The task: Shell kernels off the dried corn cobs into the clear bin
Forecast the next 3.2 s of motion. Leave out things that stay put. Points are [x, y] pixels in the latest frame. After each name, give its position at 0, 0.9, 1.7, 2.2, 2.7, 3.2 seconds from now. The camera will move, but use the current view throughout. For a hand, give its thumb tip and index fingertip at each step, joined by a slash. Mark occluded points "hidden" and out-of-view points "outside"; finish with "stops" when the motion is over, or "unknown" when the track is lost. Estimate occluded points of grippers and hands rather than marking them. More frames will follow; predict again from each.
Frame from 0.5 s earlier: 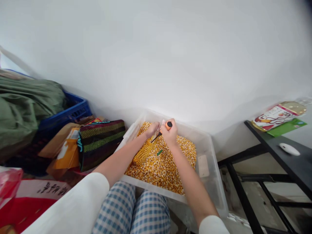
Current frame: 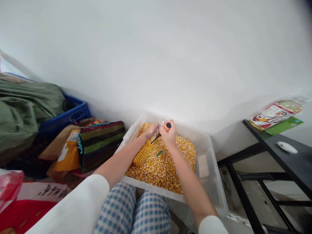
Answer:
orange-handled screwdriver: [163, 131] [161, 129] [158, 123] [162, 138] [160, 126] [166, 131]
right hand: [164, 124]/[167, 126] [159, 123]/[164, 125] [157, 112]/[160, 115] [161, 132]/[165, 133] [158, 120]/[161, 122] [171, 119]/[172, 121]

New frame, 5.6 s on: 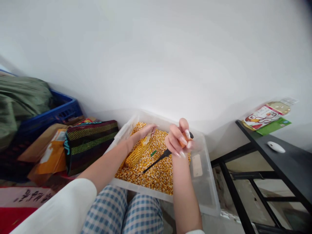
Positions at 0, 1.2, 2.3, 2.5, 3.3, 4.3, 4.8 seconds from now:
orange-handled screwdriver: [171, 150] [173, 130] [163, 176] stops
partly shelled corn cob: hidden [150, 133] [153, 140] [155, 142] [148, 151] [144, 149] [146, 142]
right hand: [189, 141]/[182, 133] [189, 121]/[185, 124] [219, 163]/[214, 154] [177, 178]/[174, 178] [171, 179]/[172, 186] [171, 179]/[172, 187] [172, 176]/[172, 181]

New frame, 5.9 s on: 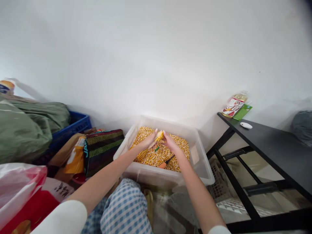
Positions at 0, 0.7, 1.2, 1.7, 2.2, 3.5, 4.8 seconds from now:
partly shelled corn cob: [158, 136] [163, 132] [162, 135] [162, 135] [162, 136] [162, 139] [165, 136]
left hand: [158, 131]/[158, 141] [161, 127]/[165, 133] [160, 129]/[163, 136] [161, 128]/[164, 136] [161, 130]/[163, 138] [164, 133]/[164, 142] [166, 131]/[166, 138]
right hand: [164, 133]/[161, 134] [166, 127]/[164, 128] [164, 128]/[162, 130] [166, 127]/[162, 130] [166, 128]/[162, 131] [168, 128]/[164, 133] [170, 128]/[169, 129]

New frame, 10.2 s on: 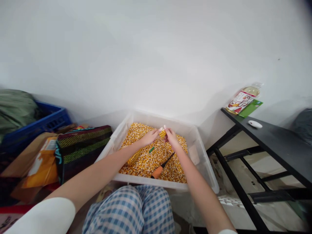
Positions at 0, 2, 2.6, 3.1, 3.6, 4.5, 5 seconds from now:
partly shelled corn cob: [161, 134] [155, 125] [159, 136] stops
right hand: [165, 127]/[164, 131] [168, 131]/[166, 128] [163, 128]/[158, 133] [165, 128]/[159, 131] [167, 130]/[159, 136] unknown

